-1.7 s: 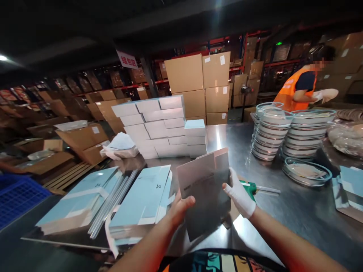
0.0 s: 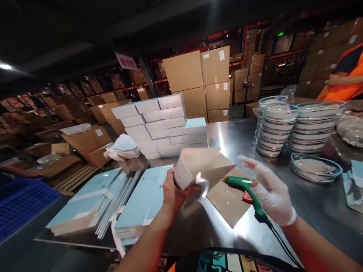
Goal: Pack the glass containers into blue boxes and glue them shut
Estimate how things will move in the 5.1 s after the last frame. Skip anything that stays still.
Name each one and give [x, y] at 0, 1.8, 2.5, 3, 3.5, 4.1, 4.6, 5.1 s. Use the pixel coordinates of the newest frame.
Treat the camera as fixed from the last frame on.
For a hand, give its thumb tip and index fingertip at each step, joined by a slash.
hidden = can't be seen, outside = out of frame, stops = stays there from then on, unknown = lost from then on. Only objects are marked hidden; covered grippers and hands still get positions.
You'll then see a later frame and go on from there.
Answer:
light blue cardboard box: [199, 169] [210, 191] [209, 193] [217, 198] [213, 195] [218, 198] [204, 168] [209, 184]
green hot glue gun: [247, 190] hidden [251, 169] [251, 182] stops
oval glass container: [315, 167] [315, 167] [315, 167] [315, 167] [315, 167] [315, 167] [307, 171] [269, 175]
left hand: [198, 184]/[183, 171] [208, 184]/[199, 171] [198, 179]/[191, 169] [204, 183]/[200, 172] [205, 192]/[202, 180] [217, 199]/[224, 179] [189, 183]/[182, 165] [192, 195]/[186, 177]

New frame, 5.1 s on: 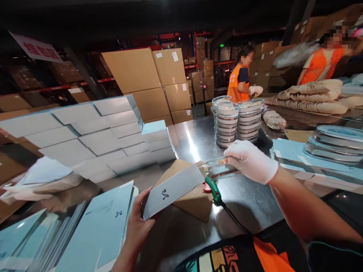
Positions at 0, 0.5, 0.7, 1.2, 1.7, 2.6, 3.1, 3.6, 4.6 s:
light blue cardboard box: [175, 189] [201, 194] [203, 195] [176, 219] [175, 217] [168, 203] [180, 195] [179, 199] [182, 204]
green hot glue gun: [213, 187] [213, 187] [213, 187] [213, 187] [213, 187] [217, 160] [209, 189] [219, 170] [221, 184]
oval glass container: [220, 167] [198, 176] [213, 174] [177, 205] hidden hidden hidden hidden hidden
left hand: [157, 207]/[147, 190] [184, 218]/[174, 198] [185, 223]/[175, 200] [173, 223]/[164, 212] unknown
right hand: [224, 157]/[228, 162] [203, 164]/[201, 164] [212, 156]/[207, 144] [196, 203]/[192, 183] [184, 196]/[183, 186] [217, 176]/[219, 167] [194, 199]/[195, 200] [201, 183]/[202, 180] [190, 177]/[189, 170]

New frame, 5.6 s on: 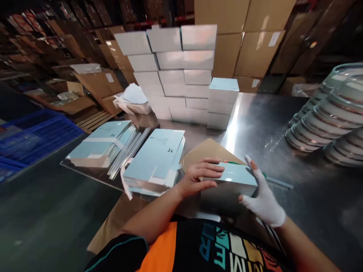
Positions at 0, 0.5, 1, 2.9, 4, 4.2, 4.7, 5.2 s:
light blue cardboard box: [228, 186] [229, 117] [229, 75] stops
light blue cardboard box: [157, 155] [157, 155] [157, 155] [157, 155] [158, 152] [169, 152] [238, 207] [242, 204]
stack of glass containers: outside outside outside [341, 134] stops
left hand: [218, 186]/[224, 176] [204, 207]/[202, 179] [212, 189]/[215, 174] [218, 183]/[220, 169] [155, 143]/[141, 134] [160, 132]/[156, 136] [210, 194]/[217, 170] [222, 191]/[215, 166]

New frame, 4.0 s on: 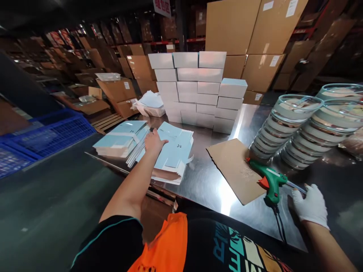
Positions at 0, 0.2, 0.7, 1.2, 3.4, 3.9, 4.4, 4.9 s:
light blue cardboard box: [172, 147] [185, 143] [236, 178] [239, 174] [237, 177] [242, 179] [239, 173] [240, 176]
green hot glue gun: [271, 178] [271, 178] [271, 178] [271, 178] [274, 186] [293, 181] stops
left hand: [168, 140]/[158, 132] [178, 128]/[173, 133] [218, 173]/[222, 162] [227, 171]/[222, 155] [226, 158]/[220, 148] [232, 165]/[224, 149] [233, 166]/[237, 158] [229, 176]/[244, 165]
right hand: [293, 187]/[299, 180] [282, 178]/[286, 168] [285, 193]/[251, 158] [261, 160]/[253, 154] [280, 171]/[278, 176] [255, 172]/[259, 155] [257, 175]/[260, 158] [243, 182]/[258, 152]

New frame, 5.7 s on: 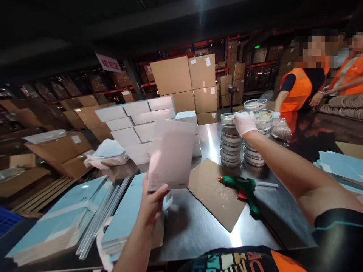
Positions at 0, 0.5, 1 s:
light blue cardboard box: [172, 155] [210, 183] [210, 193]
oval glass container: [230, 119] [212, 162] hidden
left hand: [168, 183]/[154, 169] [193, 199]/[181, 183] [202, 213]/[190, 186]
right hand: [230, 117]/[235, 122] [221, 146]/[223, 152] [229, 205]/[226, 174]

